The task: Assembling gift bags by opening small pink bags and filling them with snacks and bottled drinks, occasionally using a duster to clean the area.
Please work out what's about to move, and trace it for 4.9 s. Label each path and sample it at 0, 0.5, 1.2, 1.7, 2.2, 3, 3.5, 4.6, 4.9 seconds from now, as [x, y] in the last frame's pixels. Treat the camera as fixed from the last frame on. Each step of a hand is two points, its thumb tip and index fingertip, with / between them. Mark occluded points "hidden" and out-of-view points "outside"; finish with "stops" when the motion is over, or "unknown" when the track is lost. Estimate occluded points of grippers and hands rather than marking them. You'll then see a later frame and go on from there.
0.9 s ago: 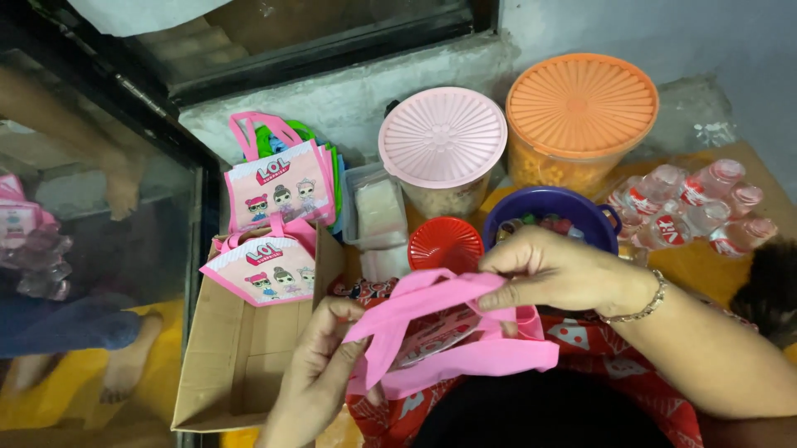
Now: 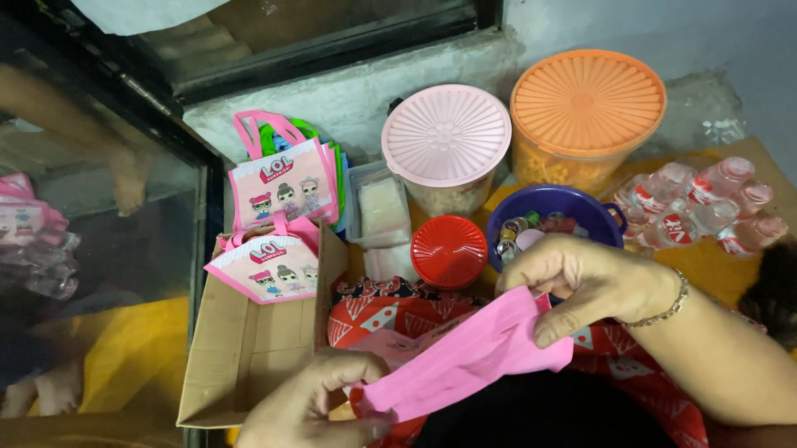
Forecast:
pink LOL gift bag: [458, 355] [461, 351] [462, 341] [448, 339] [482, 330] [419, 303] [387, 307] [446, 276] [429, 261]
left hand: [392, 420]/[383, 411] [393, 384]/[374, 389] [415, 374]/[402, 385] [353, 329]/[357, 321] [409, 370]/[401, 333] [410, 288]/[409, 274] [340, 296]/[344, 283] [351, 239]/[379, 237] [322, 238]/[332, 229]
right hand: [539, 342]/[523, 329] [575, 379]/[559, 339] [513, 313]/[534, 314] [512, 314]/[518, 301] [518, 299]/[522, 298] [478, 244]/[489, 180] [475, 272]/[460, 278] [517, 252]/[510, 241] [507, 238]/[517, 245]

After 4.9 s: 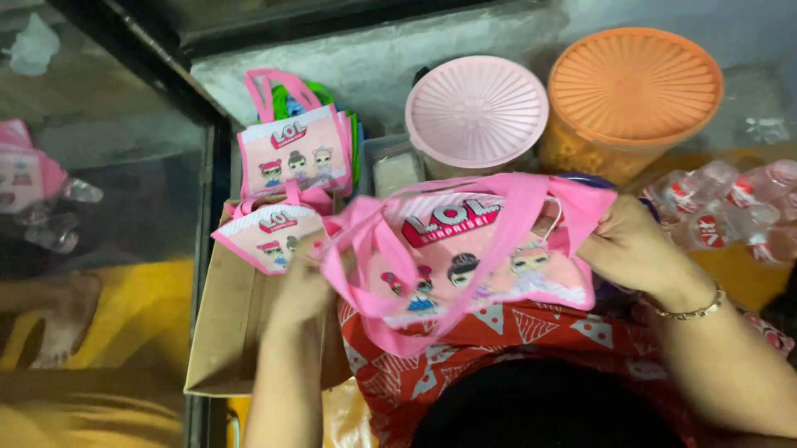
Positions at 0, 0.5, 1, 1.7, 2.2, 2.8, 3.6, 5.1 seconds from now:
pink LOL gift bag: [467, 251] [252, 245] [246, 282] [278, 266] [275, 261] [277, 271] stops
left hand: [354, 219]/[364, 209] [163, 252]/[165, 252] [171, 282]/[168, 276] [244, 242]/[235, 246] [281, 250]/[280, 263] [258, 159]/[266, 199] [431, 246]/[415, 226] [531, 270]/[491, 216]
right hand: [550, 232]/[559, 240] [336, 230]/[345, 230] [305, 257]/[317, 267] [299, 268]/[306, 224] [314, 249]/[311, 229] [375, 264]/[365, 234] [534, 315]/[523, 297] [598, 306]/[588, 294]

